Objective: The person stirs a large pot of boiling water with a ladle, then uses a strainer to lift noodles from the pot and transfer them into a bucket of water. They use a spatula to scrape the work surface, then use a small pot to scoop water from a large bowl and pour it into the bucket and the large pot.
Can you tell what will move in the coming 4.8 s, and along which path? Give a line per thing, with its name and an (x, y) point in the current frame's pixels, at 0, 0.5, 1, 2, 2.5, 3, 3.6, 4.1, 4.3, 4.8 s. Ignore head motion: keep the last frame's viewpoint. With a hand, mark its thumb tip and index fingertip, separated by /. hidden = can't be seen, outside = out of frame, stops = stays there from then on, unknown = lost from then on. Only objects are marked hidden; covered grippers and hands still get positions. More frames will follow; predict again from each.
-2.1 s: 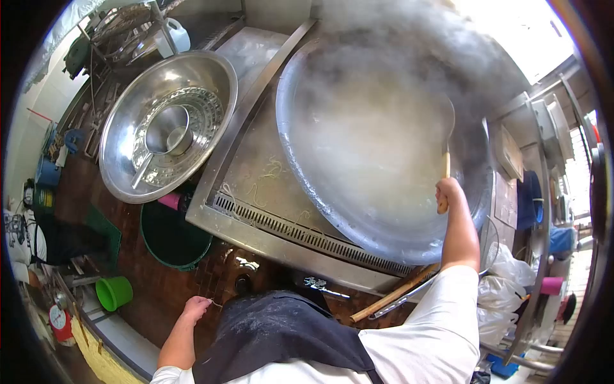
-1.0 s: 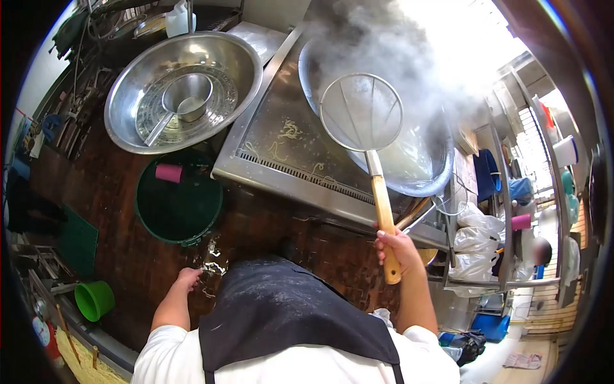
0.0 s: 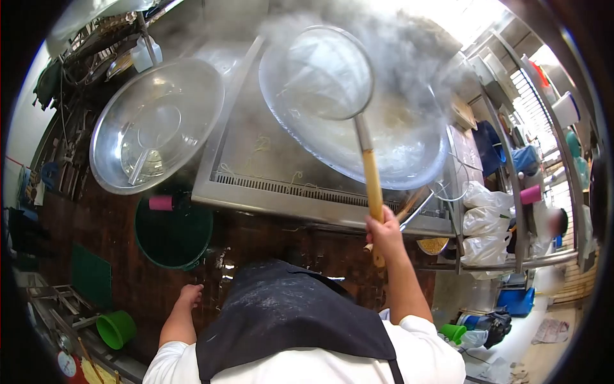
mesh strainer with wooden handle: (362, 130) (435, 132) (369, 158) (310, 187) (356, 128) (440, 114) (357, 106) (362, 129) (397, 119) (414, 137)
left hand: (203, 286)/(201, 290) (226, 271)/(226, 274) (220, 291)/(220, 300) (195, 283)/(195, 287) (200, 284)/(199, 288) (221, 264)/(221, 267) (224, 281)/(222, 286) (220, 253)/(217, 258) (228, 243)/(227, 248) (225, 280)/(223, 285)
right hand: (368, 216)/(370, 210) (431, 164)/(431, 166) (387, 190)/(386, 190) (327, 278)/(330, 264) (362, 220)/(366, 212) (429, 144)/(431, 145) (361, 133)/(363, 135) (388, 171)/(377, 172) (417, 166)/(407, 164) (421, 174)/(422, 174)

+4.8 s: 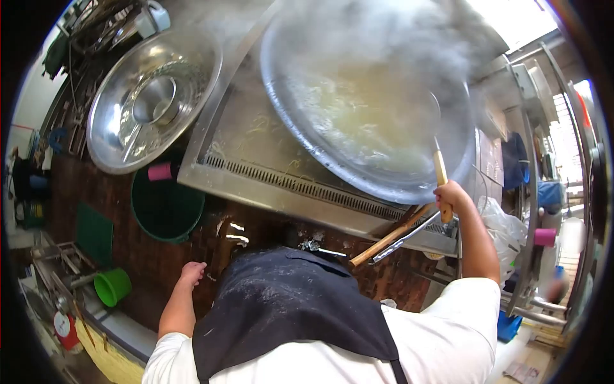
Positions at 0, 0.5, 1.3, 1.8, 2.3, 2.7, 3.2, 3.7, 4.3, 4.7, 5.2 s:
mesh strainer with wooden handle: (436, 146) (361, 160) (323, 181) (333, 155) (477, 126) (417, 107) (347, 96) (375, 132) (411, 164) (349, 167) (310, 194)
left hand: (206, 264)/(205, 268) (198, 259)/(197, 264) (175, 277)/(175, 280) (190, 259)/(188, 262) (203, 244)/(202, 248) (202, 275)/(201, 278) (196, 255)/(196, 257) (182, 270)/(181, 274) (193, 271)/(194, 274) (186, 275)/(186, 279) (184, 273)/(182, 277)
right hand: (434, 191)/(436, 191) (372, 219)/(365, 214) (312, 292)/(322, 278) (330, 273)/(336, 263) (454, 165)/(457, 166) (415, 141)/(414, 144) (345, 137)/(348, 141) (383, 219)/(374, 208) (402, 210)/(403, 211) (351, 233)/(345, 229) (291, 305)/(300, 293)

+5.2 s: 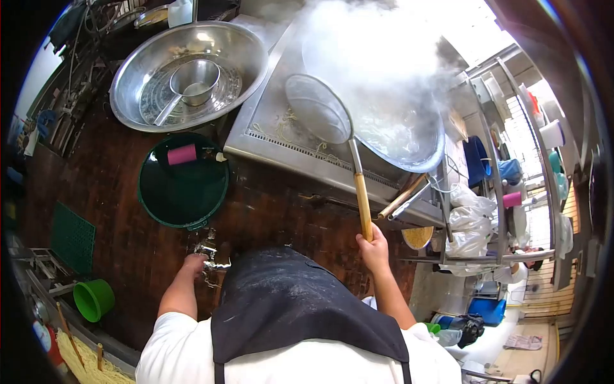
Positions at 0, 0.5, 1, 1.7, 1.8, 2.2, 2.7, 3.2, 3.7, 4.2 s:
mesh strainer with wooden handle: (355, 154) (386, 155) (458, 199) (432, 186) stops
long metal spatula: hidden hidden (461, 212) (461, 212) (461, 212) (447, 203) (468, 221) (475, 215) (418, 194) (405, 171)
long wooden stick: (402, 198) (402, 198) (402, 198) (415, 192) (416, 190) (406, 191) (395, 191) (385, 195) stops
left hand: (208, 256)/(205, 262) (221, 254)/(217, 257) (342, 215)/(336, 220) (398, 196)/(388, 195) (398, 197)/(387, 196) (386, 197)/(373, 194) (367, 209)/(356, 209) (283, 260)/(274, 266) (229, 273)/(226, 283) (240, 177)/(231, 174)
right hand: (358, 237)/(362, 226) (394, 235)/(398, 226) (437, 221)/(437, 221) (432, 211)/(429, 209) (451, 217)/(453, 215) (446, 231)/(447, 229) (484, 252)/(483, 245) (507, 254)/(504, 245) (464, 214)/(461, 211) (443, 185)/(440, 183)

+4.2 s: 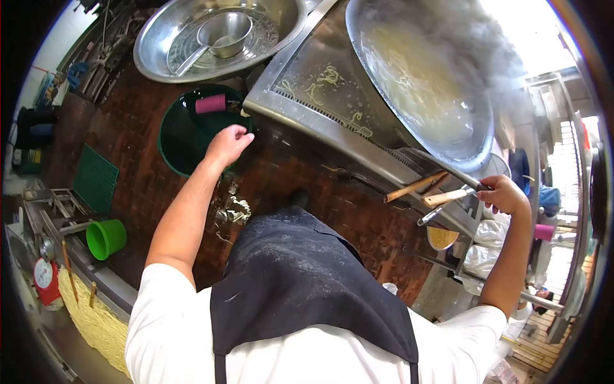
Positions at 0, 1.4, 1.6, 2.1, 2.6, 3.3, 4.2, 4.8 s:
long metal spatula: (441, 166) (397, 110) (395, 118) (394, 120) (380, 117) (377, 121) (373, 125) (385, 124)
left hand: (251, 136)/(244, 132) (305, 74)/(307, 72) (310, 78)/(325, 69) (303, 73)/(311, 68) (312, 77)/(314, 73) (328, 87)/(327, 87) (314, 83)/(311, 76) (356, 104)/(350, 90)
right hand: (482, 196)/(479, 192) (441, 171)/(443, 156) (440, 179)/(442, 165) (436, 185)/(438, 170) (415, 180)/(418, 164) (413, 180)/(415, 165) (402, 180)/(403, 179) (407, 179)/(407, 180)

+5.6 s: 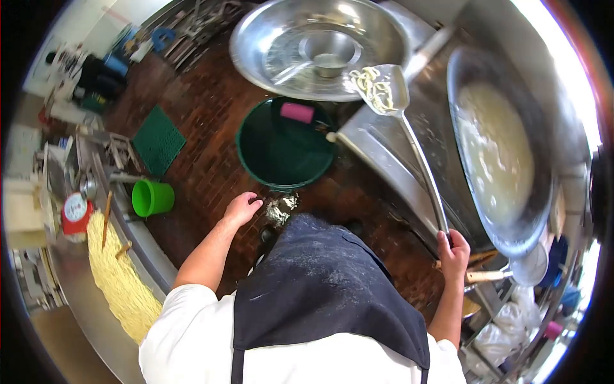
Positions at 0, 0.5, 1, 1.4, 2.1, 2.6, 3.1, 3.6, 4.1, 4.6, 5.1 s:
long metal spatula: (418, 154) (274, 73) (277, 11) outside (356, 110) (414, 165) (408, 162) (407, 156) stops
small steel saucepan: (328, 53) (328, 53) (328, 53) (328, 53) (328, 53) (328, 53) (328, 53) (328, 53) (332, 51) (225, 110) (285, 138)
left hand: (260, 202)/(254, 195) (191, 214)/(191, 210) (160, 192)/(160, 192) (159, 183)/(160, 185) (178, 145)/(181, 142) (219, 171)/(218, 166) (237, 176)/(235, 172) (212, 190)/(209, 196) (213, 251)/(212, 251) (215, 223)/(215, 224) (213, 262)/(213, 262)
right hand: (441, 234)/(442, 236) (257, 142)/(263, 152) (268, 18)/(280, 21) outside (267, 203)/(284, 209) (386, 214)/(385, 217) (382, 200)/(384, 203) (351, 106)/(363, 103) (302, 49)/(302, 58) (242, 139)/(243, 141) (293, 164)/(294, 163)

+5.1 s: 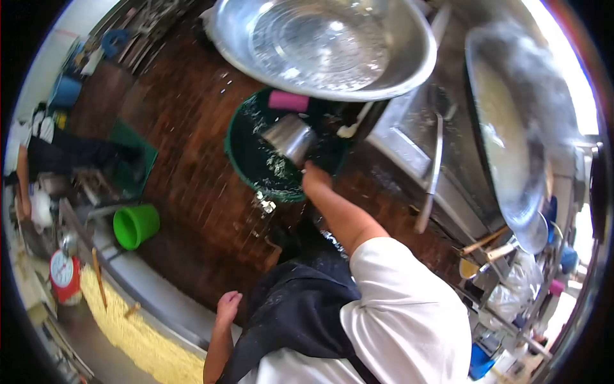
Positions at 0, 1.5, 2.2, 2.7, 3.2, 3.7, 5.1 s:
small steel saucepan: (290, 139) (519, 118) (399, 105) (306, 131) (283, 153) (337, 161) (485, 121)
left hand: (237, 297)/(235, 295) (283, 256)/(281, 257) (249, 270)/(248, 272) (248, 313)/(250, 314) (253, 307)/(255, 308) (257, 278)/(256, 279) (340, 144)/(335, 128)
right hand: (309, 171)/(308, 169) (533, 148)/(532, 149) (464, 205)/(431, 197) (312, 170)/(315, 159) (286, 183)/(294, 183) (362, 222)/(369, 218) (515, 190)/(499, 180)

